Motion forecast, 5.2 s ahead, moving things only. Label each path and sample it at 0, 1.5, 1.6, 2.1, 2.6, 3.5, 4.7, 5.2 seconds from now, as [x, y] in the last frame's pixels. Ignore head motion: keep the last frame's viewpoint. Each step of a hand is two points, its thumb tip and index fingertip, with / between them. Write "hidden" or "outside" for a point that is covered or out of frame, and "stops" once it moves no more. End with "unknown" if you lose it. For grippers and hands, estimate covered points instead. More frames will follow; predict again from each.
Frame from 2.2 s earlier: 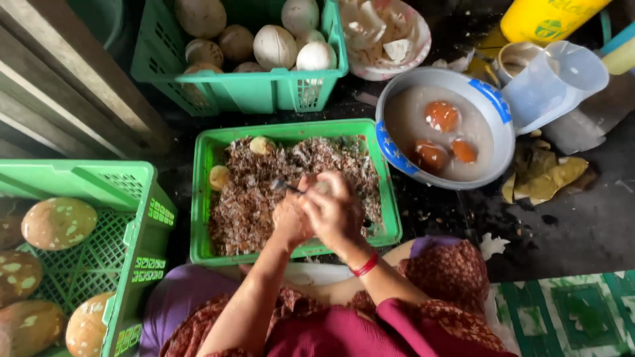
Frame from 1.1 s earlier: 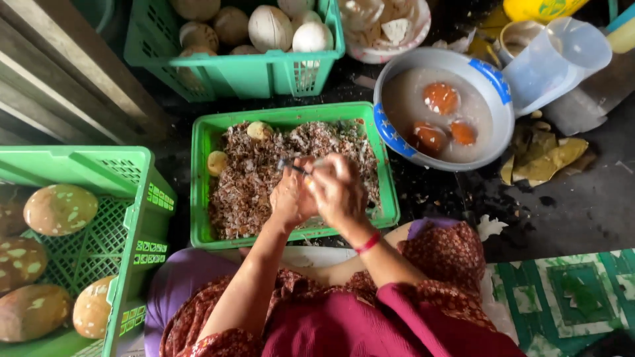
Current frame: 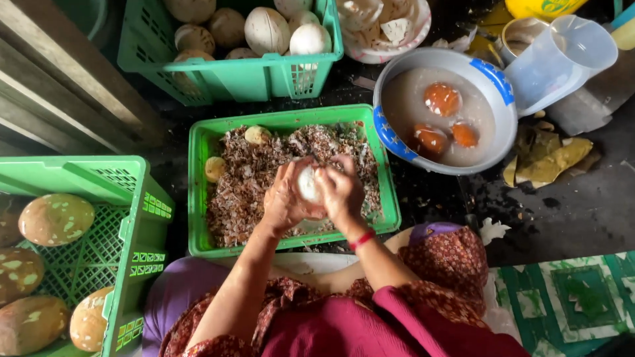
metal peeler with dark handle: hidden [305, 149] [311, 139] hidden hidden [317, 166] [333, 147] [324, 178]
left hand: [330, 208]/[304, 154] [332, 211]/[305, 154] [329, 215]/[304, 157] [327, 212]/[296, 156] [334, 213]/[307, 155] [336, 204]/[303, 152] [332, 206]/[302, 159] [331, 215]/[320, 155]
right hand: [320, 172]/[317, 174] [312, 161]/[311, 165] [313, 157]/[315, 160] [300, 156]/[302, 155] [313, 158]/[313, 160] [328, 178]/[323, 176] [331, 160]/[325, 164] [328, 181]/[323, 181]

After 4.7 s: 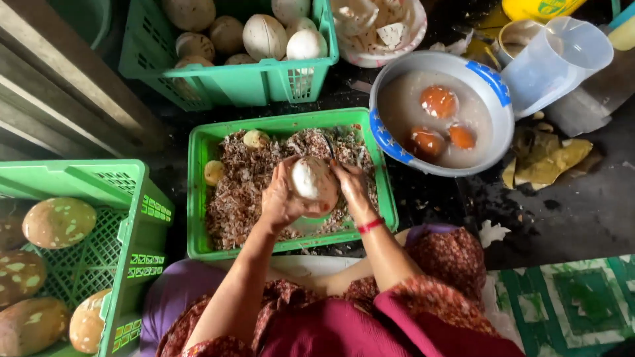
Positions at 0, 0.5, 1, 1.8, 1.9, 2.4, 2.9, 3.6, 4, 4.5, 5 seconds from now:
partly peeled white coconut: [314, 185] [314, 194] [322, 196] [319, 194] [320, 200] [325, 194] [315, 185] [321, 191] [322, 190] [324, 199] [318, 181]
metal peeler with dark handle: [330, 152] [321, 182] [342, 163] [347, 157] [347, 163] [343, 157] [318, 162] [330, 157] [342, 148] [349, 166] [340, 165]
left hand: [330, 209]/[300, 163] [329, 219]/[317, 160] [332, 215]/[316, 164] [329, 205]/[310, 170] [327, 203]/[308, 172] [334, 215]/[326, 175] [325, 209]/[323, 166] [337, 205]/[322, 172] [337, 205]/[315, 172] [334, 214]/[313, 168] [336, 206]/[314, 162]
right hand: [328, 164]/[323, 168] [325, 185]/[321, 185] [339, 174]/[333, 185] [344, 167]/[337, 170] [347, 165]/[340, 168] [344, 166]/[336, 165] [325, 174]/[324, 169] [327, 166]/[326, 172] [336, 167]/[331, 164] [338, 171]/[333, 166] [333, 172]/[330, 165]

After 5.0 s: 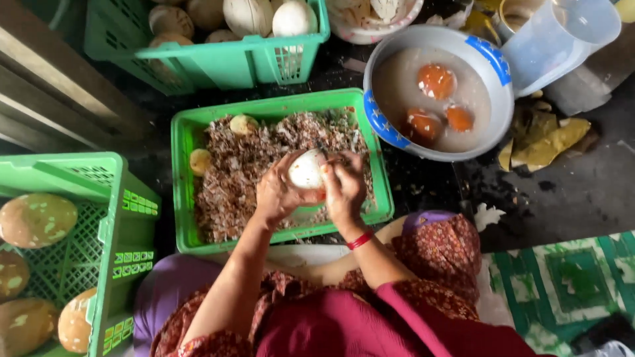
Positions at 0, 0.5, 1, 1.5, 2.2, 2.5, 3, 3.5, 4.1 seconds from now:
partly peeled white coconut: [309, 175] [316, 185] [310, 180] [318, 178] [310, 174] [312, 183] [310, 180] [314, 187] [308, 180]
metal peeler with dark handle: [330, 159] [345, 151] [303, 175] [334, 131] [313, 155] [328, 161] [320, 140] [333, 152] [296, 160]
left hand: [328, 200]/[304, 155] [323, 211]/[314, 150] [333, 196]/[318, 155] [330, 202]/[317, 156] [316, 197]/[311, 151] [309, 191]/[308, 157] [319, 192]/[307, 149] [314, 210]/[314, 157] [318, 190]/[294, 146]
right hand: [324, 166]/[320, 159] [345, 155]/[334, 164] [320, 171]/[318, 167] [329, 147]/[327, 155] [323, 163]/[322, 170] [323, 159]/[319, 160] [317, 152]/[318, 157] [329, 150]/[325, 155] [311, 162]/[316, 169]

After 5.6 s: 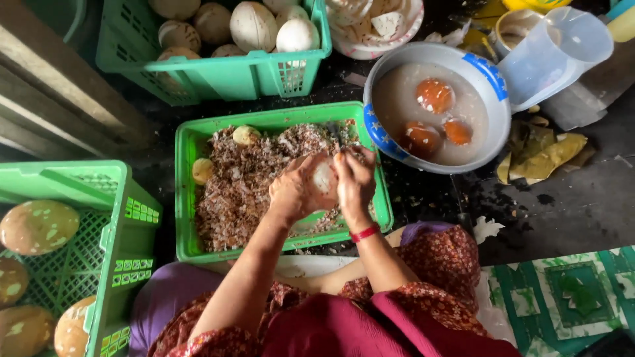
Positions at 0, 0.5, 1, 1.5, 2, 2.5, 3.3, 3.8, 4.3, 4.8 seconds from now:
partly peeled white coconut: [320, 181] [320, 178] [320, 188] [321, 175] [312, 185] [305, 176] [314, 184] [308, 184] [316, 183] [316, 178]
metal peeler with dark handle: [336, 146] [326, 147] [342, 150] [337, 132] [324, 147] [290, 160] [330, 143] [312, 161] [321, 145] [353, 140]
left hand: [335, 203]/[325, 156] [332, 199]/[321, 155] [328, 205]/[318, 157] [331, 191]/[324, 154] [329, 198]/[320, 155] [312, 192]/[308, 163] [322, 200]/[317, 161] [323, 196]/[317, 160] [324, 196]/[314, 155] [318, 195]/[298, 155]
right hand: [334, 158]/[332, 154] [327, 162]/[328, 162] [343, 149]/[337, 165] [334, 147]/[328, 154] [321, 153]/[323, 168] [305, 169]/[309, 170] [331, 155]/[322, 155] [317, 171]/[317, 171] [320, 158]/[320, 165] [348, 147]/[340, 148]

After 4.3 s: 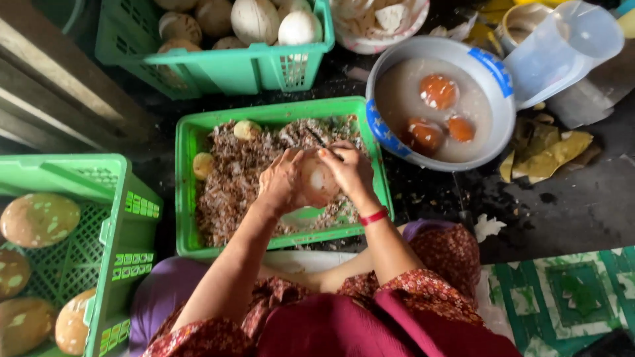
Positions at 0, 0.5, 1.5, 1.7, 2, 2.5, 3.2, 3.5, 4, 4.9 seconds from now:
partly peeled white coconut: [316, 179] [316, 174] [310, 172] [317, 178] [312, 165] [321, 179] [317, 177] [318, 182] [319, 185] [318, 173]
metal peeler with dark handle: [321, 142] [353, 137] [324, 138] [334, 140] [309, 131] [353, 138] [335, 137] [337, 146] [334, 147] [332, 132]
left hand: [324, 193]/[314, 152] [317, 191]/[298, 151] [318, 188]/[314, 151] [322, 183]/[315, 141] [322, 175]/[317, 138] [320, 217]/[328, 153] [329, 204]/[320, 153] [324, 201]/[319, 152] [318, 210]/[326, 160] [321, 194]/[326, 153]
right hand: [320, 154]/[320, 161] [349, 144]/[341, 145] [319, 151]/[317, 153] [322, 144]/[323, 143] [315, 146]/[316, 149] [348, 146]/[338, 145] [333, 148]/[326, 161] [325, 154]/[323, 152] [336, 152]/[332, 156] [329, 150]/[328, 155]

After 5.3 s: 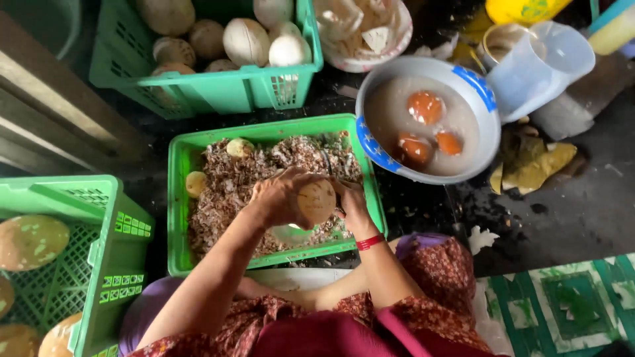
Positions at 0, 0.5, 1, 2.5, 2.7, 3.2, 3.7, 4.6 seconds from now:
partly peeled white coconut: [314, 199] [315, 192] [315, 190] [467, 113] [458, 131] [408, 148] [384, 163] hidden
metal peeler with dark handle: [329, 171] [328, 157] [323, 154] [491, 112] [485, 135] [450, 155] [460, 160] [486, 155]
left hand: [312, 221]/[318, 171] [321, 201]/[317, 164] [318, 200]/[312, 158] [475, 147]/[470, 78] [455, 161]/[467, 104] [408, 170]/[411, 132] [379, 142]/[374, 141] [420, 162]/[428, 129]
right hand: [332, 166]/[331, 179] [322, 162]/[321, 163] [323, 164]/[318, 169] [490, 106]/[478, 118] [487, 126]/[477, 137] [458, 147]/[443, 146] [477, 148]/[459, 146] [505, 145]/[485, 140]

